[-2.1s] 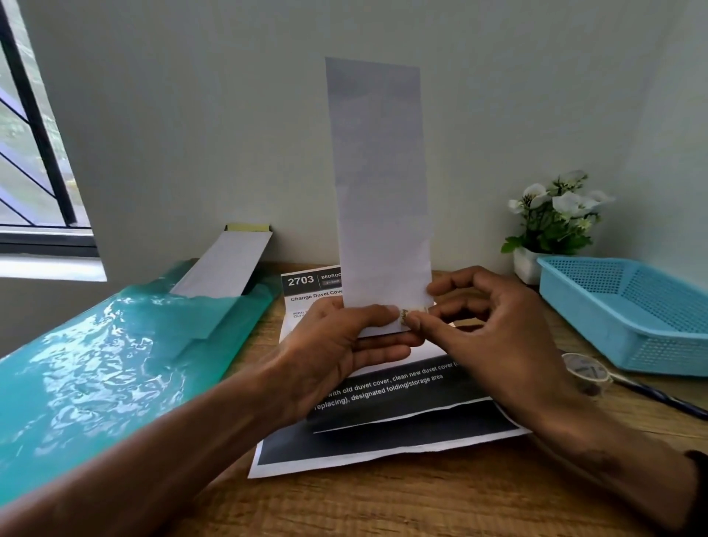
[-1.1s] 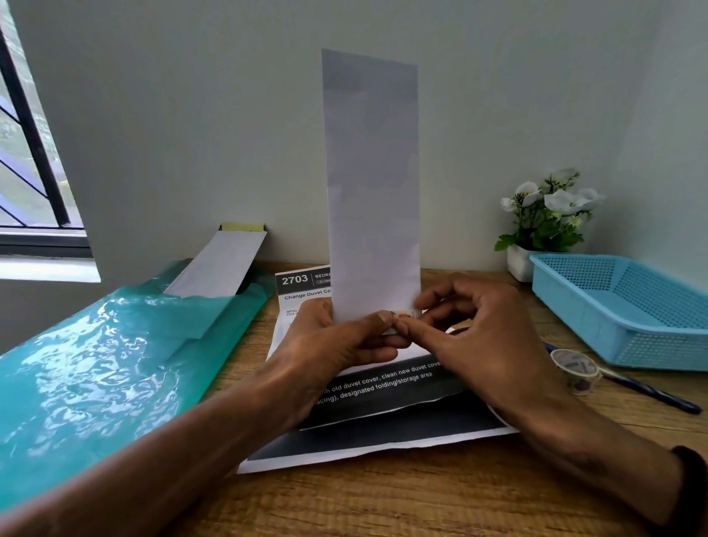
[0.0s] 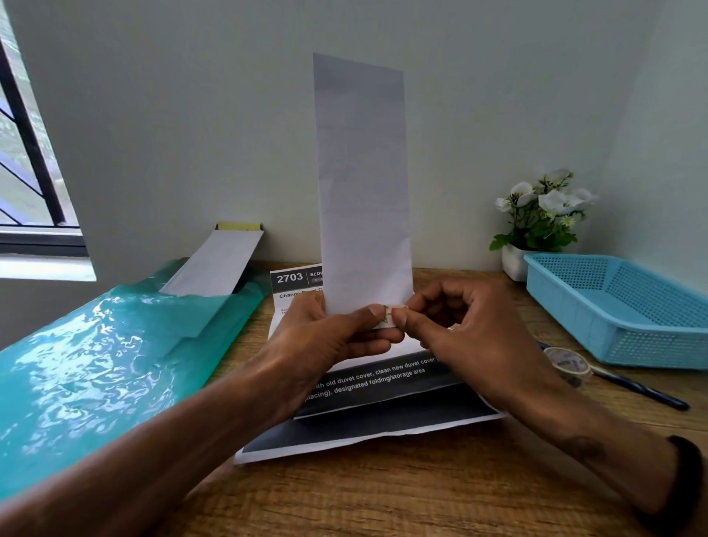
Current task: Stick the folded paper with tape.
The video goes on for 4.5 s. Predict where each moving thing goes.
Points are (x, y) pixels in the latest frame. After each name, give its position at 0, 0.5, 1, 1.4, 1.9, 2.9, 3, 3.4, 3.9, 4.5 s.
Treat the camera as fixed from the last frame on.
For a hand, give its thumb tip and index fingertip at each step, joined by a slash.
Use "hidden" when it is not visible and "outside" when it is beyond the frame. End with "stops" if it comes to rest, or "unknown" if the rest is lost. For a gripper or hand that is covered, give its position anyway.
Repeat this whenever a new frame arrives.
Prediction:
white envelope with patterned tape: (364, 194) (364, 201) (360, 219) (354, 219) (356, 220) (347, 223) (358, 207) (400, 169) (589, 115) outside
left hand: (377, 307)/(384, 308) (389, 322)/(386, 309) (382, 306)/(383, 304) (371, 300)/(371, 300) (378, 315)/(376, 302) (319, 219)/(323, 212) (331, 196)/(334, 196) (366, 150)/(369, 165) (553, 87)/(546, 4) outside
right hand: (397, 311)/(405, 312) (398, 310)/(421, 287) (412, 305)/(423, 282) (405, 324)/(414, 277) (406, 329)/(416, 281) (399, 98)/(401, 52) (398, 72)/(394, 15) (476, 23)/(476, 15) outside outside

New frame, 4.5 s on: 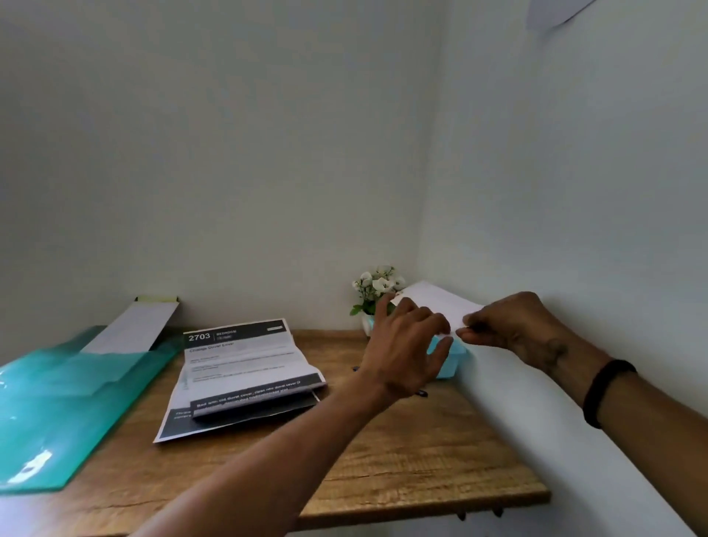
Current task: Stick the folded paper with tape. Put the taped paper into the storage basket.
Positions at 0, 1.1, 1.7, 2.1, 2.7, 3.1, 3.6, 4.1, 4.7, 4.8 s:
white envelope with patterned tape: (440, 303) (429, 351) (386, 339) stops
printed sheet numbered 2703: (246, 365) (246, 365) (246, 365) (239, 367) (238, 356) (239, 362) (242, 368) (237, 364) (240, 349) (240, 343)
left hand: (450, 339)/(443, 334) (364, 325)/(357, 334) (186, 327)/(186, 335) (191, 339)/(184, 328) (178, 324)/(181, 321) (191, 324)/(193, 323) (195, 344)/(205, 335) (190, 343)/(202, 336) (199, 333)/(202, 331) (197, 331)/(200, 331)
right hand: (464, 325)/(469, 326) (431, 347)/(427, 387) (270, 333)/(288, 322) (267, 358)/(286, 333) (286, 328)/(300, 311) (281, 334)/(286, 329) (285, 343)/(287, 333) (289, 323)/(279, 327) (278, 336)/(286, 324) (280, 334)/(285, 323)

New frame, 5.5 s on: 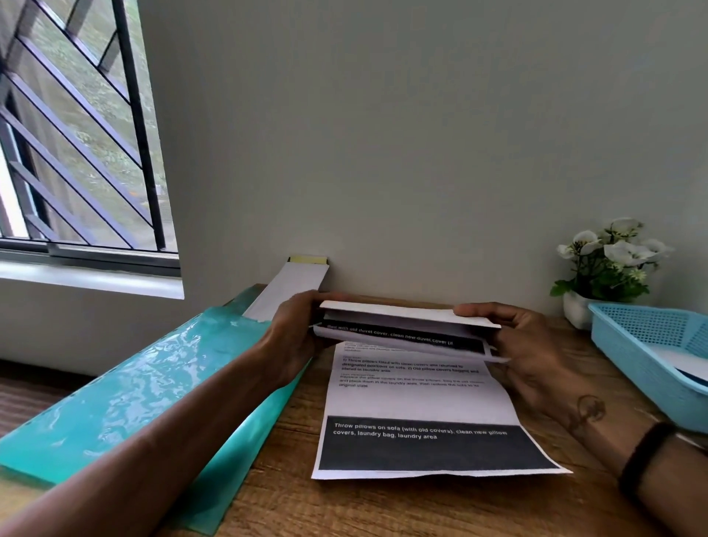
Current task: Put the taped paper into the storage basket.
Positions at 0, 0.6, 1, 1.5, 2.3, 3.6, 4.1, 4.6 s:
printed sheet numbered 2703: (407, 327) (396, 316) (408, 301) (402, 315) (412, 319) (396, 321) (397, 354) (396, 354)
white envelope with yellow flap: (284, 288) (284, 288) (284, 288) (284, 288) (284, 288) (284, 288) (284, 288) (297, 281)
left hand: (329, 299)/(347, 302) (340, 302)/(333, 277) (327, 272)/(342, 292) (344, 310)/(346, 293) (391, 312)/(383, 298) (338, 279)/(340, 285) (300, 288)/(286, 282) (321, 295)/(271, 263)
right hand: (471, 332)/(457, 315) (452, 323)/(459, 292) (462, 317)/(464, 300) (471, 327)/(455, 310) (440, 303)/(433, 297) (431, 327)/(425, 304) (428, 354)/(434, 340) (429, 353)/(434, 347)

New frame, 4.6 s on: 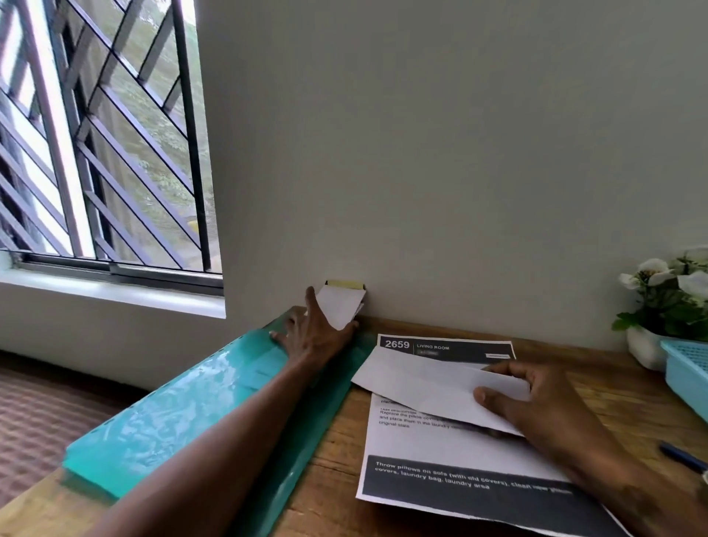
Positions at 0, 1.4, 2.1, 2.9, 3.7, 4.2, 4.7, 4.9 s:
printed sheet numbered 2703: (439, 389) (439, 389) (447, 368) (476, 328) (461, 349) (449, 348) (428, 375) (446, 369)
white envelope with yellow flap: (337, 308) (339, 304) (307, 187) (299, 332) (296, 335) (297, 330) (244, 334) (248, 334)
left hand: (359, 321)/(311, 287) (324, 284)/(323, 281) (298, 174)/(315, 182) (345, 272)/(333, 300) (342, 272)/(330, 298) (333, 270)/(329, 286) (352, 290)/(360, 292) (349, 312)/(352, 310)
right hand: (476, 390)/(481, 384) (474, 396)/(477, 389) (484, 382)/(488, 374) (521, 343)/(521, 337) (495, 359)/(498, 343) (489, 361)/(484, 351) (475, 389)/(466, 374) (487, 378)/(484, 372)

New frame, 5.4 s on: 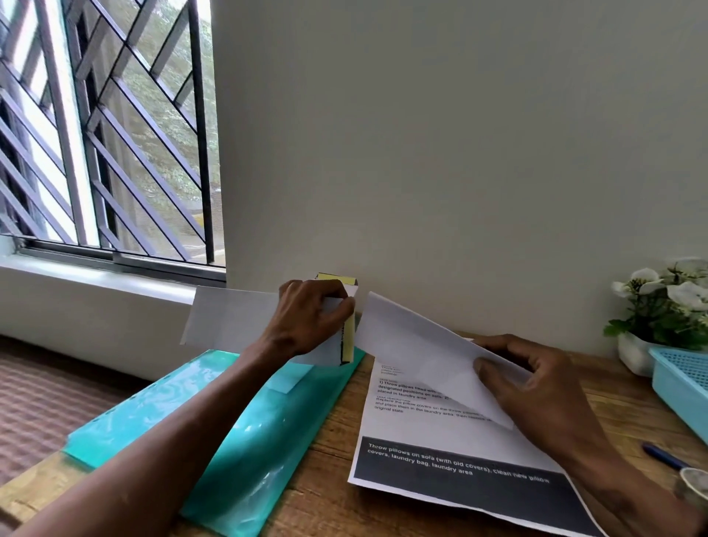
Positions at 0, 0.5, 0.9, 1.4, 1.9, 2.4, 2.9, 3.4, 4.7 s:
printed sheet numbered 2703: (435, 357) (424, 365) (429, 368) (438, 383) (458, 379) (449, 349) (459, 355) hidden hidden
white envelope with yellow flap: (263, 322) (263, 327) (265, 329) (312, 320) (352, 323) (337, 316) (363, 325) (382, 333) (459, 391)
left hand: (352, 295)/(346, 308) (351, 279)/(351, 295) (360, 287)/(360, 301) (413, 340)/(409, 305) (382, 370)/(412, 299) (383, 359)/(399, 285) (413, 372)/(432, 295) (426, 372)/(451, 303) (474, 309)/(459, 301)
right hand: (480, 364)/(469, 348) (462, 374)/(456, 360) (466, 376)/(459, 361) (464, 377)/(459, 362) (469, 371)/(467, 357) (488, 351)/(496, 340) (461, 356)/(466, 345) (455, 366)/(444, 345) (505, 346)/(500, 337)

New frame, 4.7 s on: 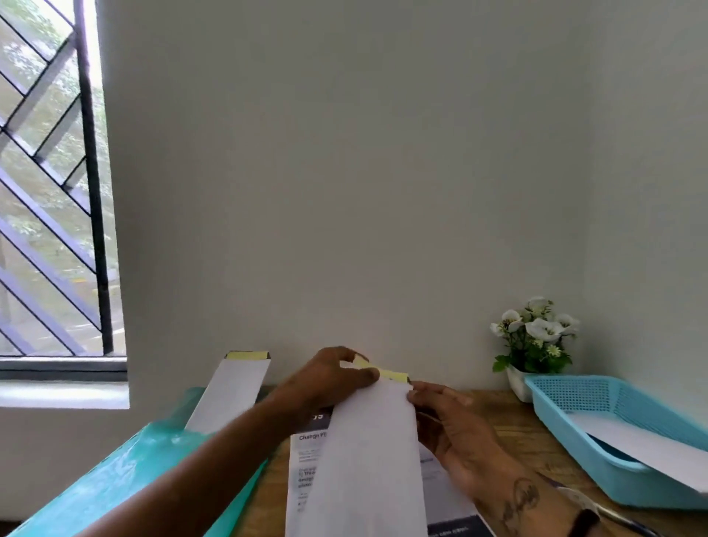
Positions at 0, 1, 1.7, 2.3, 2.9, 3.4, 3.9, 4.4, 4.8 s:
white envelope with yellow flap: (367, 460) (342, 528) (370, 516) (388, 523) (387, 533) stops
small roll of patterned tape: (577, 502) (577, 502) (577, 502) (562, 504) (546, 507) (406, 433) (413, 451) (415, 463) (417, 453)
left hand: (377, 371)/(366, 364) (363, 418)/(364, 422) (338, 409)/(342, 419) (383, 455)/(374, 431) (403, 466)/(400, 420) (420, 450)/(416, 427) (430, 484)/(428, 460) (433, 491)/(432, 465) (425, 481)/(425, 460)
right hand: (408, 402)/(404, 393) (378, 428)/(384, 422) (380, 411)/(388, 397) (413, 419)/(418, 403) (523, 515)/(500, 462) (425, 452)/(432, 400) (424, 478)/(419, 443) (428, 476)/(423, 469) (443, 440)/(446, 447)

